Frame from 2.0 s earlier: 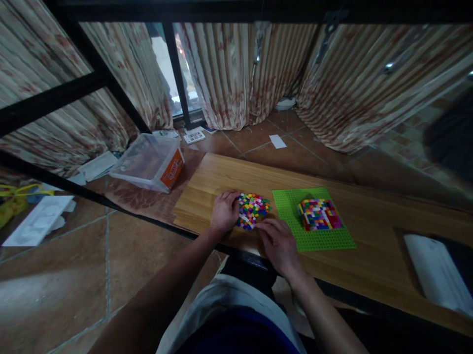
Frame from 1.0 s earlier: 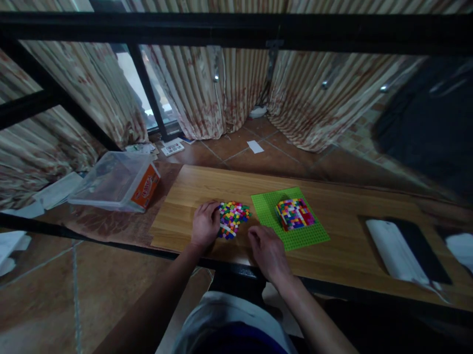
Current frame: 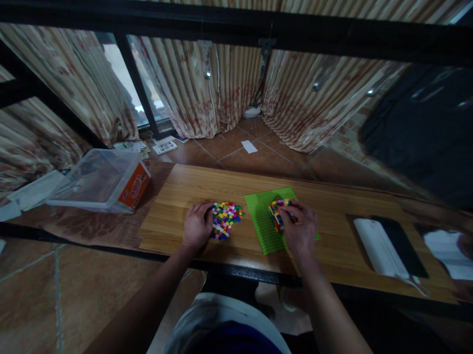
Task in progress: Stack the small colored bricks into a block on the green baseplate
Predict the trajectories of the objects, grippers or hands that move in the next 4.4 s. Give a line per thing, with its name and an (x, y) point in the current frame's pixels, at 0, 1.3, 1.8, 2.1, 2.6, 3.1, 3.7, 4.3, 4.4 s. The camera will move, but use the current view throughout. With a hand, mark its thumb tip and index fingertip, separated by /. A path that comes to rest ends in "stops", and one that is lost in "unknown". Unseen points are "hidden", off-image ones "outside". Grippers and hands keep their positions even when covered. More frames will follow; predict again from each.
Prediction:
right hand: (283, 210)/(280, 210) (283, 207)/(283, 205) (293, 207)/(290, 203) (264, 226)/(259, 222) (225, 241)/(224, 236) (231, 232)/(230, 233) (278, 215)/(276, 214) (279, 209)/(279, 211) (280, 208)/(280, 208)

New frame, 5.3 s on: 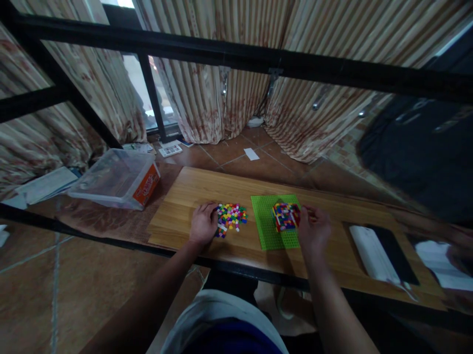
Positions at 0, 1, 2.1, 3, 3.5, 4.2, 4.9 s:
green baseplate with brick block: (281, 221) (283, 231) (287, 227) stops
right hand: (301, 208)/(300, 207) (287, 210)/(284, 208) (282, 236)/(303, 213) (242, 222)/(238, 223) (263, 226)/(254, 220) (314, 223)/(307, 218) (305, 219)/(298, 216)

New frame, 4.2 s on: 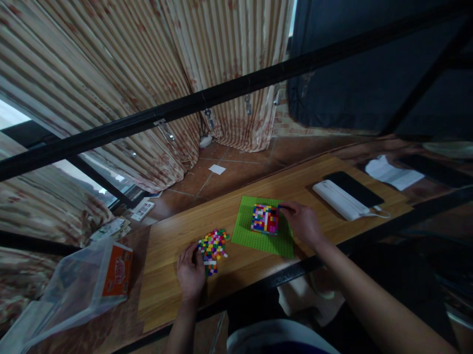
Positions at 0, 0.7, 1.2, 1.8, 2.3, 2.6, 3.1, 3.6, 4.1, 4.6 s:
right hand: (282, 208)/(276, 206) (275, 208)/(270, 208) (274, 208)/(270, 211) (272, 232)/(269, 230) (228, 258)/(228, 258) (231, 256)/(230, 261) (283, 216)/(279, 216) (281, 209)/(272, 204) (279, 209)/(273, 198) (280, 209)/(280, 197)

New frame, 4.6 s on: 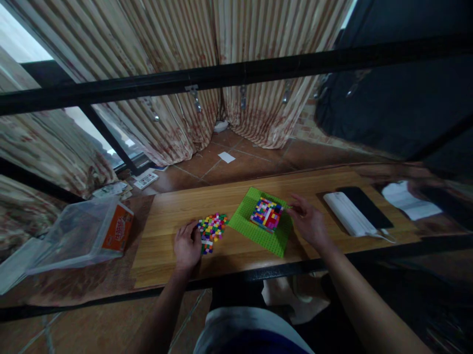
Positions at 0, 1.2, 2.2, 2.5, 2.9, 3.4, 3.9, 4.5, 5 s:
small white brick: hidden hidden (210, 242) (210, 241) (209, 238) (201, 238) (201, 241) (201, 241) hidden
left hand: (197, 230)/(199, 224) (190, 231)/(197, 226) (192, 230)/(198, 225) (191, 229)/(197, 225) (197, 234)/(200, 228) (197, 234)/(201, 233) (198, 235)/(202, 237) (199, 234)/(200, 239) (203, 239)/(202, 243)
right hand: (287, 209)/(289, 197) (210, 254)/(209, 247) (212, 248)/(210, 242) (207, 242)/(210, 244) (208, 230)/(209, 240) (201, 239)/(203, 237) (200, 240)/(202, 241) (216, 242)/(213, 245) (210, 234)/(205, 234)

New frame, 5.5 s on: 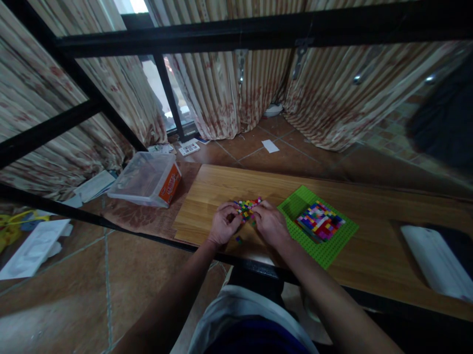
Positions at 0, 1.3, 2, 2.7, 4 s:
right hand: (255, 213)/(250, 215) (260, 216)/(252, 216) (258, 213)/(251, 215) (266, 221)/(259, 222) (337, 217)/(333, 215)

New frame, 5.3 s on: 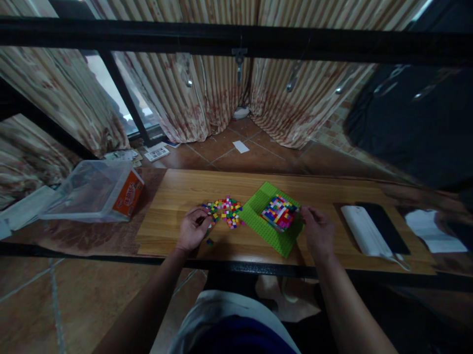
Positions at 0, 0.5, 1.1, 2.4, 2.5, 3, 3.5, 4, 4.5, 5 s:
small dark green brick: (209, 242) (209, 242) (221, 238) hidden hidden hidden hidden hidden hidden hidden
right hand: (302, 208)/(299, 209) (223, 253)/(219, 248) (223, 238)/(219, 240) (246, 228)/(242, 224) (243, 224)/(239, 221) (268, 228)/(265, 225) (297, 214)/(291, 210) (293, 210)/(290, 209) (295, 211)/(293, 208) (295, 206)/(299, 203)

